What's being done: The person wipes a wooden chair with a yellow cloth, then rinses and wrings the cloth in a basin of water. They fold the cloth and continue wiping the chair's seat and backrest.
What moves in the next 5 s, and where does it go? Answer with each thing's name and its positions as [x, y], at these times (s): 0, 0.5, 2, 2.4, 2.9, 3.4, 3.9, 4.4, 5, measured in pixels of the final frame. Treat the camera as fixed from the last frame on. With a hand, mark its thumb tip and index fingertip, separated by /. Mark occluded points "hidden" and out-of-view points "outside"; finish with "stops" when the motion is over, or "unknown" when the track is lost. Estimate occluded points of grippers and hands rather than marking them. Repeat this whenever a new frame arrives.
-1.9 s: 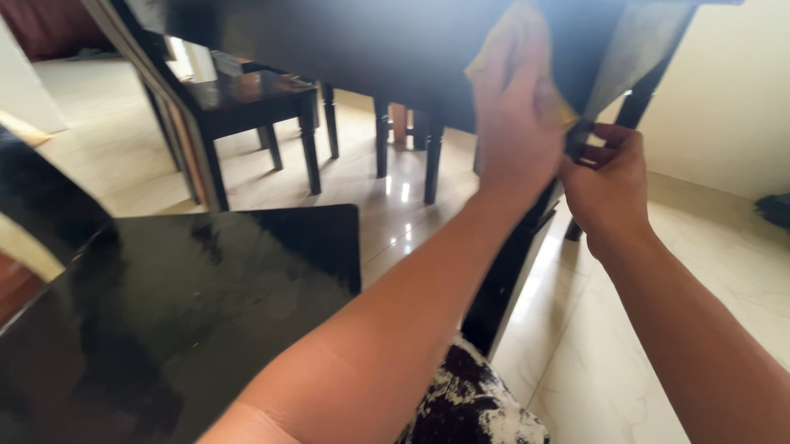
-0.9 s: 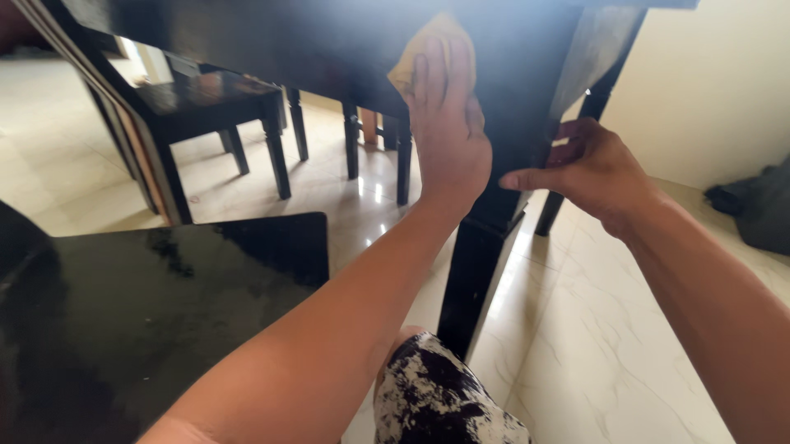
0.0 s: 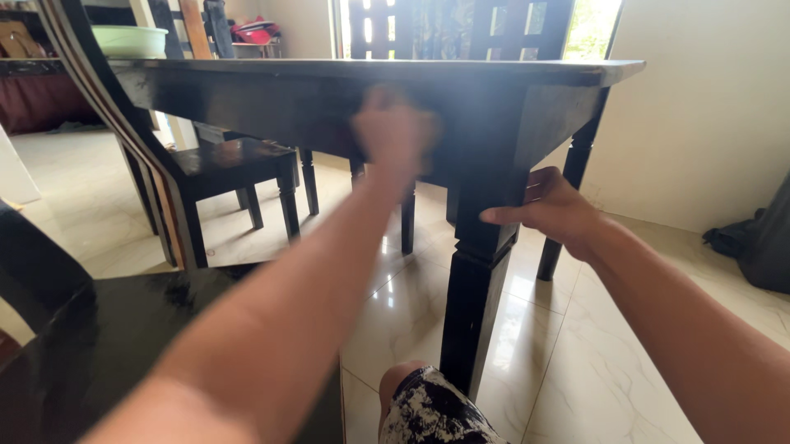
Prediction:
yellow cloth: [417, 127] [472, 236] [299, 289] [144, 393] [30, 263] outside hidden hidden outside
left hand: [407, 92]/[409, 84] [481, 242]/[473, 214] [294, 267]/[303, 266] [145, 381]/[162, 360] outside/[14, 228] outside unknown
right hand: [488, 214]/[518, 183] [538, 169]/[504, 180] [487, 217]/[502, 204] [490, 237]/[529, 213] [450, 327]/[445, 319] outside unknown

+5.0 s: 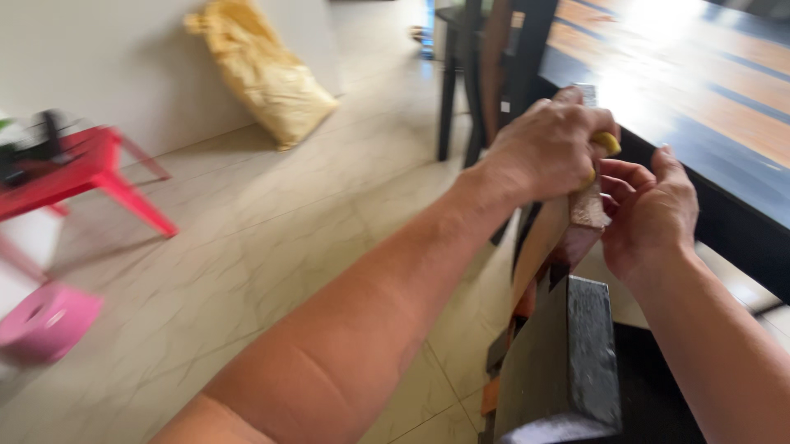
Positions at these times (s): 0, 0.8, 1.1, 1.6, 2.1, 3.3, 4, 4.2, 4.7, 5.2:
yellow cloth: [604, 146] [583, 166] outside [665, 141] [625, 108] [582, 151] [558, 153] [561, 136] [536, 265] [560, 178]
left hand: [607, 146]/[617, 143] [599, 131]/[639, 131] outside [667, 123]/[699, 120] [632, 94]/[642, 96] [587, 147]/[590, 133] [571, 140]/[567, 127] [580, 119]/[580, 104] [538, 237]/[537, 222] [564, 139]/[573, 130]
right hand: [666, 151]/[605, 168] [767, 294]/[680, 283] outside/[761, 339] [770, 296]/[711, 286] [651, 259]/[632, 280] [631, 75]/[631, 83] [673, 144]/[679, 154] [659, 179]/[668, 187] [638, 261]/[622, 270] outside

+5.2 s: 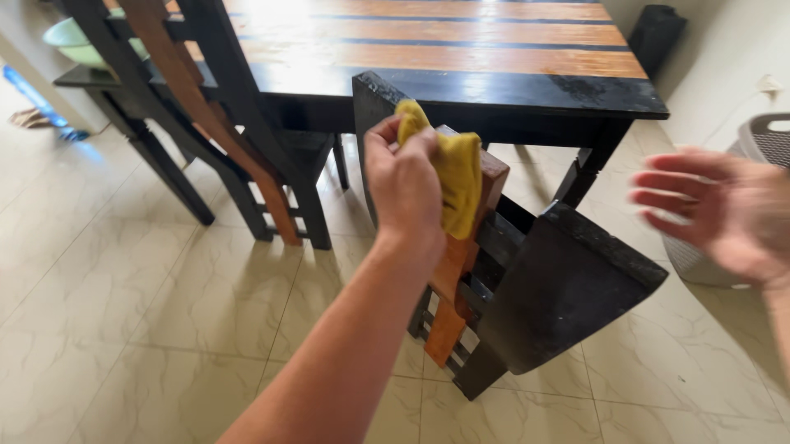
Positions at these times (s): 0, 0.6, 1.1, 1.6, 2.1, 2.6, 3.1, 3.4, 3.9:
yellow cloth: [444, 166] [372, 127] [381, 91] [365, 114] [350, 150] [360, 153] [369, 156] [375, 158] hidden
black wooden chair with brown slat: [475, 265] [475, 265] [475, 265] [456, 245] [456, 248] [475, 236] [482, 231] stops
left hand: [427, 133]/[414, 122] [351, 87]/[349, 79] [385, 98]/[365, 79] [378, 49]/[389, 64] [362, 80]/[365, 94] [370, 84]/[373, 106] [375, 81]/[380, 108] [378, 81]/[382, 106] [376, 71]/[379, 99]
right hand: [689, 149]/[655, 169] [669, 138]/[655, 153] [556, 175]/[564, 179] [632, 194]/[627, 226] [656, 198]/[645, 239] [689, 145]/[673, 165] [700, 132]/[686, 150] [698, 135]/[684, 143] [699, 126]/[686, 126]

